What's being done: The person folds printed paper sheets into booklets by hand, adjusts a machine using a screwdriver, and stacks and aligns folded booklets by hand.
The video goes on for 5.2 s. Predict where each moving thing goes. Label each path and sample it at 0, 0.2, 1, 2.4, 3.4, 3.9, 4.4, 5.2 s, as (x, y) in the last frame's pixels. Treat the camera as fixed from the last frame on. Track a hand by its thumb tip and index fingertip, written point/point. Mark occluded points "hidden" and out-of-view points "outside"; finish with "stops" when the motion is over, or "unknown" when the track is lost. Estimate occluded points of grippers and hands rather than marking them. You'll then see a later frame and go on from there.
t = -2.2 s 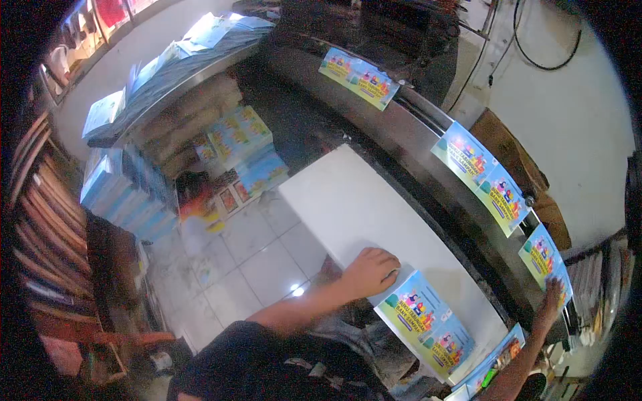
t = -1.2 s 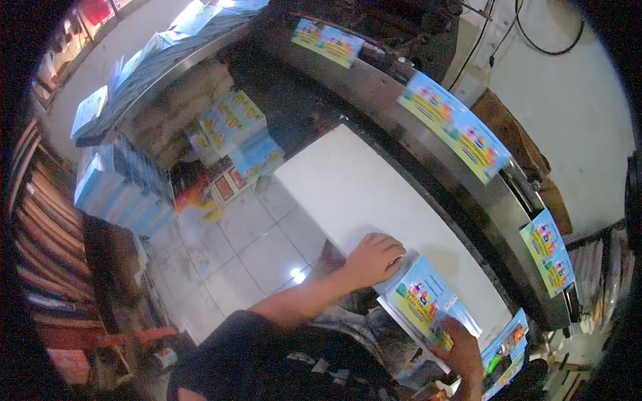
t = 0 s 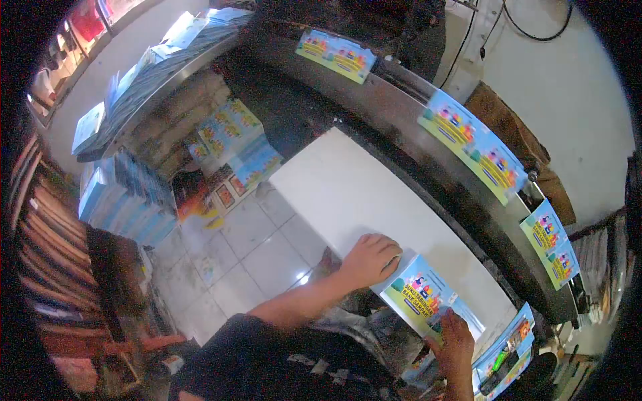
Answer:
blue and yellow booklet: (431, 301) (431, 299) (552, 240) (328, 54) stops
blue and yellow booklet: hidden hidden hidden (434, 307) (430, 300) (425, 306) (566, 220) (481, 161)
right hand: (431, 341)/(444, 319) (434, 340)/(442, 320) (542, 282)/(547, 268) (527, 283)/(532, 271) (426, 344)/(444, 315) (451, 327)/(449, 314) (567, 260)/(571, 241) (439, 335)/(450, 312)

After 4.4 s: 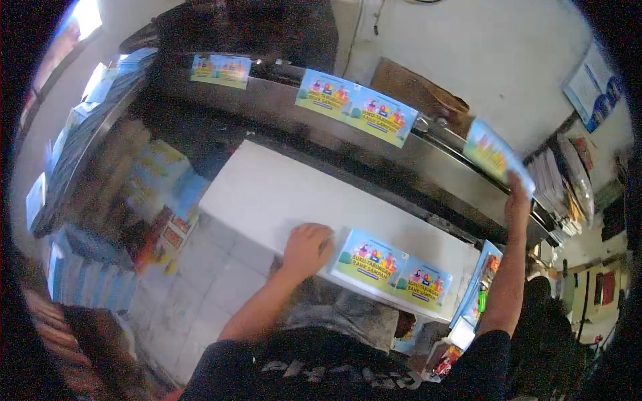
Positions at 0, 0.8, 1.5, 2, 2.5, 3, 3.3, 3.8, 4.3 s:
blue and yellow booklet: (499, 155) (388, 128) (388, 128) (388, 128) (388, 128) (388, 128) (388, 128) hidden hidden
blue and yellow booklet: (393, 272) (373, 270) (490, 181) (233, 71) stops
blue and yellow booklet: hidden hidden (395, 276) (385, 271) (493, 169) (489, 177) (253, 69) stops
blue and yellow booklet: hidden hidden hidden hidden (397, 272) (397, 272) (399, 270) (402, 269) (493, 177)
right hand: (514, 190)/(511, 172) (412, 297)/(415, 273) (501, 208)/(502, 196) (404, 307)/(411, 277) (523, 199)/(524, 186) (511, 217)/(511, 203) (404, 303)/(408, 276) (444, 263)/(440, 254) (500, 208)/(501, 192)

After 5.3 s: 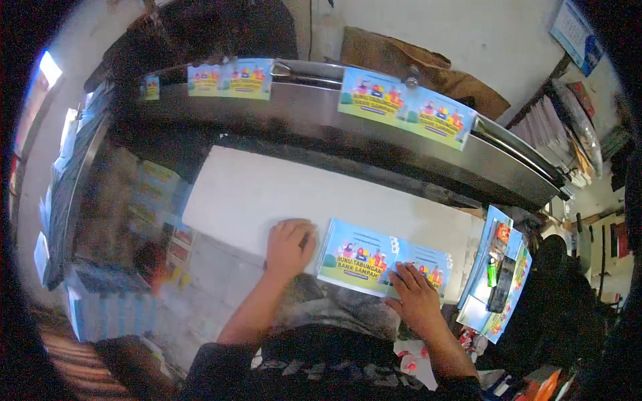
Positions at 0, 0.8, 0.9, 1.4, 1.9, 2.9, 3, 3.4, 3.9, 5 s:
blue and yellow booklet: (406, 106) (406, 106) (406, 106) (346, 91) (302, 81) (136, 111) (136, 111) (136, 111) hidden hidden
blue and yellow booklet: (386, 263) (528, 80) (498, 109) (259, 100) stops
blue and yellow booklet: hidden (376, 255) (376, 255) (376, 255) (382, 248) (329, 273) (339, 280) (367, 251) (466, 116) (176, 92)
left hand: (312, 238)/(311, 228) (308, 236)/(306, 224) (305, 236)/(304, 224) (295, 68)/(279, 72) (252, 62)/(244, 61) (347, 319)/(350, 298) (363, 323)/(369, 301) (360, 305)/(370, 281) (357, 299)/(358, 271) (322, 255)/(309, 228)
right hand: (387, 302)/(395, 275) (538, 130)/(538, 106) (509, 146)/(506, 125) (405, 258)/(412, 233) (392, 276)/(392, 263) (393, 294)/(390, 273) (410, 267)/(409, 254) (408, 215)/(406, 203) (532, 142)/(531, 126) (389, 282)/(386, 258)

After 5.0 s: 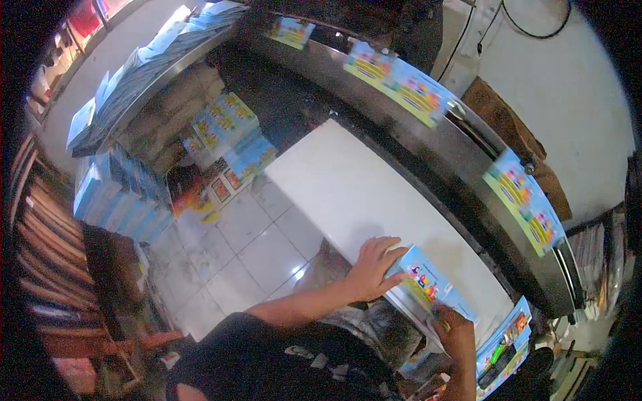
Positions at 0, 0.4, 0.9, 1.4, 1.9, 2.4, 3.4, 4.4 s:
blue and yellow booklet: (431, 291) (610, 215) (477, 140) (477, 140) (477, 140) (477, 140) (477, 140) hidden
blue and yellow booklet: hidden (435, 301) (435, 301) (429, 295) (558, 226) (548, 236) stops
blue and yellow booklet: hidden hidden hidden hidden (432, 297) (432, 297) (570, 217) (473, 142)
right hand: (435, 323)/(443, 302) (584, 259)/(592, 247) (475, 302)/(486, 282) (422, 332)/(435, 309) (569, 271)/(579, 258) (448, 315)/(462, 291) (573, 272)/(579, 257) (488, 271)/(495, 267)

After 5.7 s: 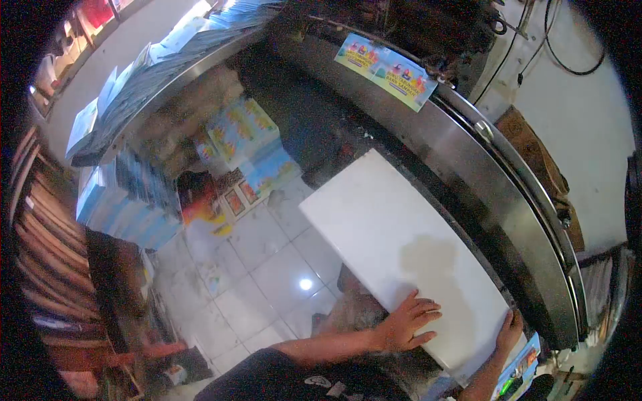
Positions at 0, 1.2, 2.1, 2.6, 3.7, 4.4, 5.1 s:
blue and yellow booklet: (386, 70) hidden (497, 316) (487, 377) outside (352, 221) (201, 47)

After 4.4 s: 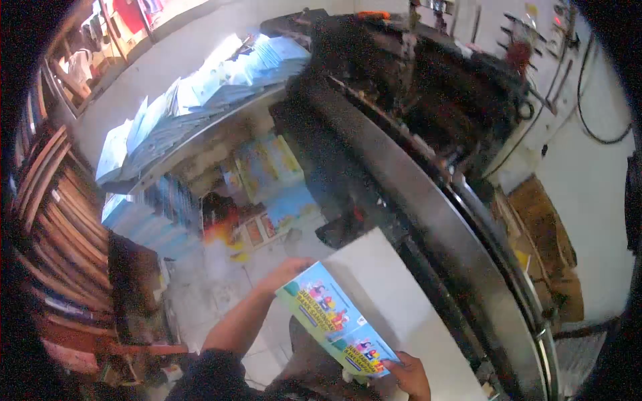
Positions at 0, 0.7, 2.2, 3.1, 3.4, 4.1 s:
blue and yellow booklet: (338, 321) (236, 160) hidden hidden hidden hidden
left hand: (312, 277)/(318, 272) (229, 174)/(231, 171) (331, 110)/(334, 101) (316, 169)/(328, 154) (305, 165)/(316, 146) (243, 257)/(256, 241)
right hand: (388, 362)/(385, 357) (339, 275)/(371, 267) (370, 269)/(400, 267) (257, 364)/(260, 372) (248, 383)/(254, 387) (214, 399)/(217, 399)

